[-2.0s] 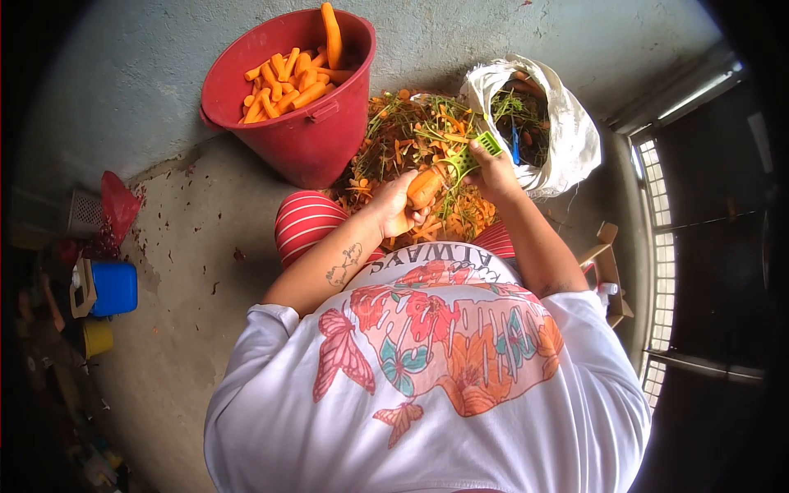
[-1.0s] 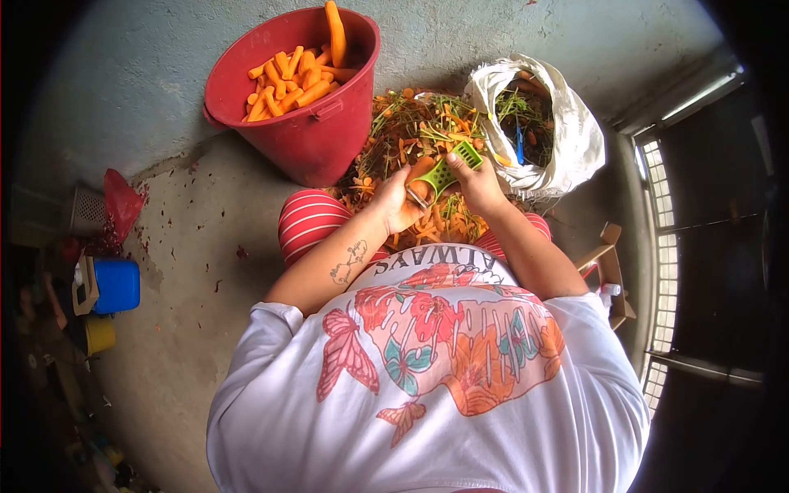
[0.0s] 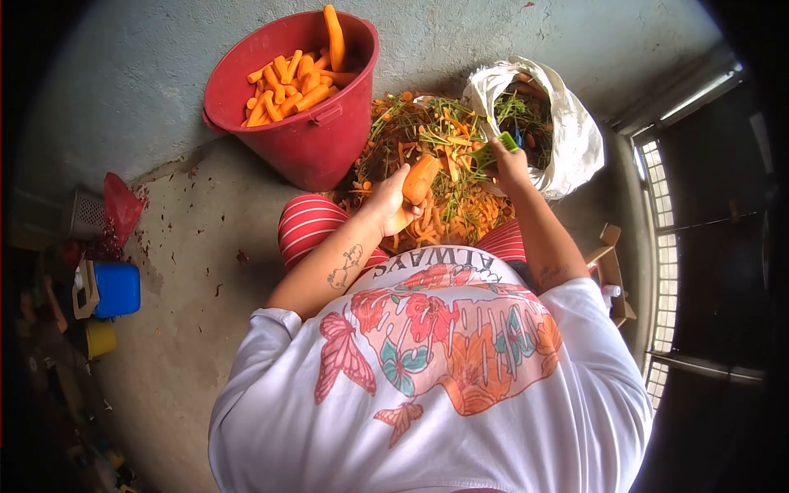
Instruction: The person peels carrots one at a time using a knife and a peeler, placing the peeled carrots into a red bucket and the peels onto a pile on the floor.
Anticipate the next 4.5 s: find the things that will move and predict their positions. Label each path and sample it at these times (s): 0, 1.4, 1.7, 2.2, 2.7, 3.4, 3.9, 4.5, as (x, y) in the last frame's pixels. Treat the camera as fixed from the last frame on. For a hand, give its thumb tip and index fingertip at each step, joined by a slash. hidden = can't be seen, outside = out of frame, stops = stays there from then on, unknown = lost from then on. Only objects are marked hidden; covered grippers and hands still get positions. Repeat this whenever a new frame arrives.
green peeler: (496, 149) (487, 150) (453, 171) (447, 174) (497, 146) (442, 179) (450, 173) (497, 144)
right hand: (492, 137)/(490, 143) (484, 137)/(483, 142) (452, 152)/(433, 160) (451, 156)/(447, 154) (490, 135)/(488, 138) (448, 160)/(439, 159) (458, 151)/(450, 152) (496, 130)/(493, 135)

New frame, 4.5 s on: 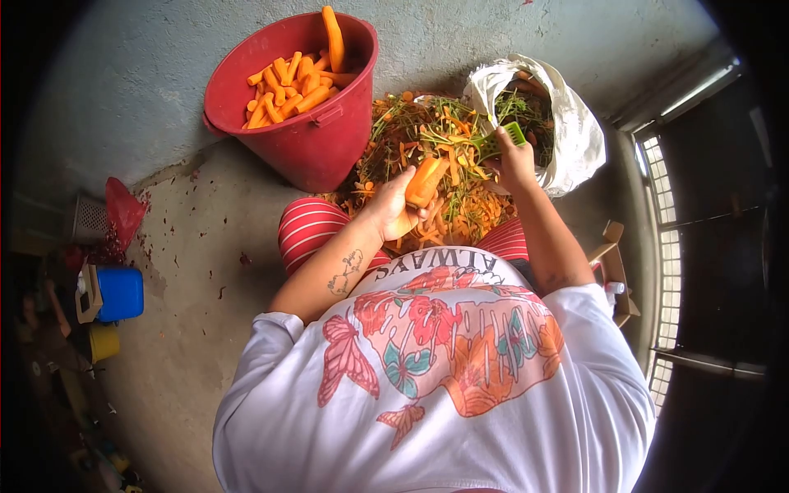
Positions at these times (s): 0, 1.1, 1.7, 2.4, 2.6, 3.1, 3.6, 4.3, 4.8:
green peeler: (498, 142) (476, 155) (466, 149) (496, 139) (453, 168) (453, 167) (495, 140) (449, 165) (461, 167)
right hand: (497, 128)/(494, 133) (478, 136)/(473, 141) (479, 129)/(459, 134) (495, 125)/(489, 130) (460, 144)/(442, 152) (460, 146)/(453, 148) (498, 122)/(491, 128) (456, 143)/(452, 146) (468, 141)/(461, 147)

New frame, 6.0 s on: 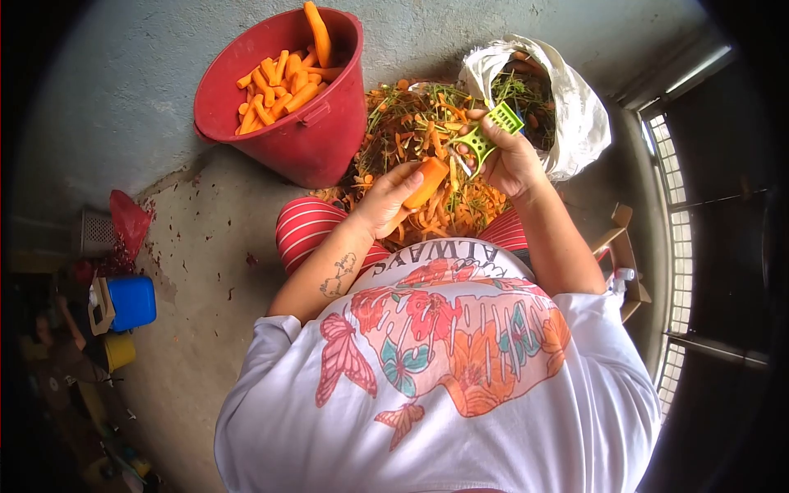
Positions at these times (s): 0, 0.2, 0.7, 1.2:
short thick carrot: (425, 182) (421, 176) (391, 158) (400, 149)
green peeler: (485, 137) (509, 127) (527, 124) (527, 125)
left hand: (417, 171)/(428, 166) (429, 184)/(423, 161) (400, 166)/(392, 142) (410, 154)/(400, 135)
right hand: (490, 115)/(472, 114) (498, 122)/(497, 116) (520, 127)/(532, 123) (518, 131)/(522, 122)

